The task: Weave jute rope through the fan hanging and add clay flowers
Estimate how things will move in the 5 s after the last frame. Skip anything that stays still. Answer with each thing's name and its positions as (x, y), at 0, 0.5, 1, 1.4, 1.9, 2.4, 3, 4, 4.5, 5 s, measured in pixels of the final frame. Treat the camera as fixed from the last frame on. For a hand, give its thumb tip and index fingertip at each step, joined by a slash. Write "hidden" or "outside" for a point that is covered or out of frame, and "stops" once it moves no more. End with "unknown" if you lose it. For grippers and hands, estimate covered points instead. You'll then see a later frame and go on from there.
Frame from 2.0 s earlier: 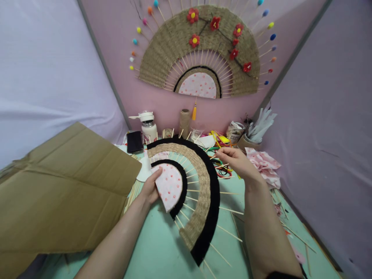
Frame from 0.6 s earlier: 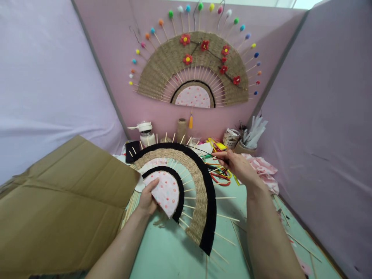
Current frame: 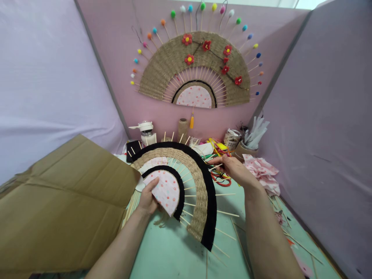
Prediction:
woven fan with black trim: (179, 177) (177, 172) (184, 144) (177, 140) (169, 136) (164, 133) (167, 132) (163, 130) stops
black yarn strand: (208, 163) (218, 156) (231, 146) (223, 142) (228, 144) (229, 144) (226, 145) (227, 150) (231, 150) (218, 155)
left hand: (160, 179)/(163, 174) (159, 177)/(162, 173) (168, 146)/(170, 141) (162, 142)/(164, 138) (155, 141)/(155, 135) (149, 139)/(149, 134) (148, 138)/(150, 133) stops
right hand: (221, 155)/(208, 163) (227, 152)/(221, 158) (261, 141)/(232, 146) (251, 142)/(224, 147) (245, 141)/(231, 147) (232, 146)/(230, 148) (229, 149)/(225, 150) (232, 153)/(226, 156) (237, 154)/(230, 155) (221, 159)/(213, 158)

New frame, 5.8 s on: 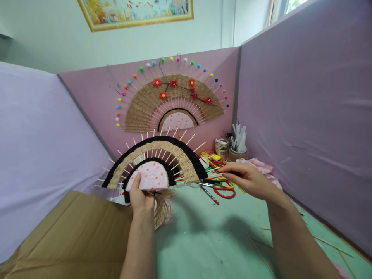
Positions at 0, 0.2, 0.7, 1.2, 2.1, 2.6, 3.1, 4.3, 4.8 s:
woven fan with black trim: (155, 160) (155, 160) (153, 161) (157, 159) (159, 162) (163, 161) (161, 160) (166, 167) (167, 168)
black yarn strand: (214, 171) (215, 171) (208, 178) (211, 175) (219, 174) (211, 183) (209, 189) (226, 188) (218, 183)
right hand: (223, 174)/(216, 173) (224, 173)/(218, 174) (214, 180)/(208, 181) (216, 174)/(211, 176) (221, 170)/(222, 174) (209, 174)/(212, 179) (206, 179)/(207, 184) (219, 176)/(221, 178) (220, 174)/(219, 177)

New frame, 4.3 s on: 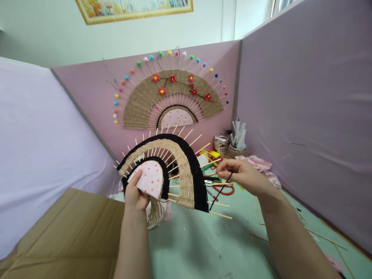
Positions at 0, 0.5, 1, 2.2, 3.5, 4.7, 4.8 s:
woven fan with black trim: (165, 164) (166, 166) (161, 164) (174, 170) (177, 210) (180, 224) (181, 222)
black yarn strand: (224, 184) (217, 180) (217, 172) (217, 170) (207, 189) (206, 194) (206, 195)
left hand: (143, 172)/(144, 166) (144, 171)/(145, 166) (142, 171)/(143, 166) (151, 173)/(153, 166) (148, 201)/(156, 197) (154, 213)/(162, 208) (153, 213)/(162, 208)
right hand: (218, 173)/(219, 175) (219, 171)/(218, 174) (221, 162)/(221, 163) (220, 159)/(218, 161) (208, 181)/(208, 182) (205, 185)/(208, 186) (204, 184)/(208, 185)

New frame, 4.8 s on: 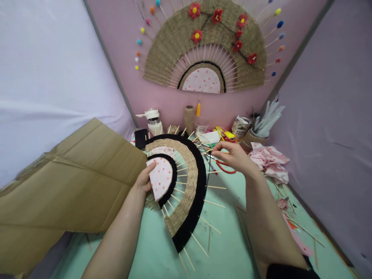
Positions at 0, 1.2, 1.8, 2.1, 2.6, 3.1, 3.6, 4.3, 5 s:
woven fan with black trim: (178, 178) (175, 193) (174, 192) (175, 192) (176, 194) (177, 195) (176, 196) (177, 201) (180, 203)
black yarn strand: (210, 162) (206, 161) (208, 158) (209, 158) (205, 162) (203, 159) (205, 158) (206, 155) (198, 155)
left hand: (157, 164)/(165, 163) (156, 172)/(165, 173) (156, 172)/(165, 172) (157, 172)/(164, 173) (157, 173)/(165, 174) (157, 174)/(166, 174) (158, 175)/(164, 176) (160, 177)/(165, 181) (162, 180)/(166, 183)
right hand: (212, 152)/(215, 155) (209, 151)/(210, 154) (213, 148)/(215, 151) (212, 148)/(214, 151) (206, 153)/(208, 156) (204, 151)/(205, 153) (208, 148)/(209, 151) (208, 150)/(207, 153) (196, 150)/(193, 147)

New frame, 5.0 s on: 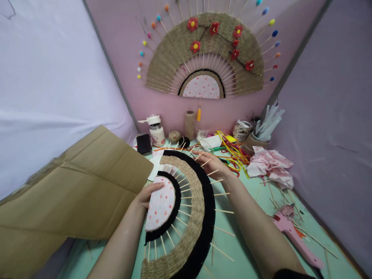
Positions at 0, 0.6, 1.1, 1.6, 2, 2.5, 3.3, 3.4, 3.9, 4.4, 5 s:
woven fan with black trim: (182, 209) (177, 204) (178, 206) (178, 211) (177, 209) (181, 213) (184, 216) (184, 217) (185, 215) (185, 201) (186, 218)
black yarn strand: (199, 160) (188, 135) (223, 133) (207, 160) (203, 172) (209, 167) (212, 164) (213, 163) (206, 162) (202, 158) (214, 159)
left hand: (164, 185)/(168, 188) (159, 183)/(163, 186) (160, 184)/(164, 186) (161, 185)/(167, 187) (159, 184)/(165, 187) (164, 186)/(169, 187) (168, 188)/(172, 189) (168, 188)/(172, 189) (168, 188)/(173, 189) (163, 174)/(171, 178) (175, 185)/(174, 186)
right hand: (196, 155)/(194, 152) (181, 119)/(180, 117) (231, 114)/(229, 111) (217, 152)/(210, 153) (203, 175)/(201, 175) (206, 157)/(209, 161) (209, 149)/(210, 154) (211, 148)/(211, 152) (200, 154)/(203, 159) (199, 157)/(201, 161) (214, 150)/(215, 152)

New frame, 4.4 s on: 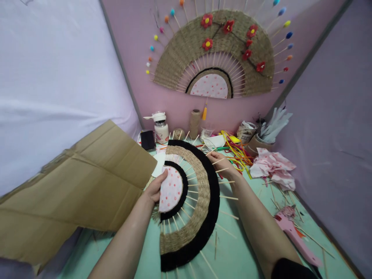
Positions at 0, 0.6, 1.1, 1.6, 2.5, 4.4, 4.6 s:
woven fan with black trim: (189, 198) (191, 214) (194, 217) (195, 217) (199, 220) (204, 218) (203, 217)
black yarn strand: (208, 157) (220, 158) (222, 156) (213, 157) (215, 153) (204, 155) hidden
left hand: (169, 171)/(176, 174) (181, 182)/(180, 183) (184, 184)/(184, 186) (183, 184)/(184, 184) (187, 187)/(189, 187) (207, 160)/(207, 160) (207, 157)/(207, 158)
right hand: (205, 155)/(207, 159) (221, 149)/(222, 151) (220, 148)/(221, 151) (213, 154)/(214, 158) (216, 149)/(216, 150) (201, 152)/(204, 155) unknown

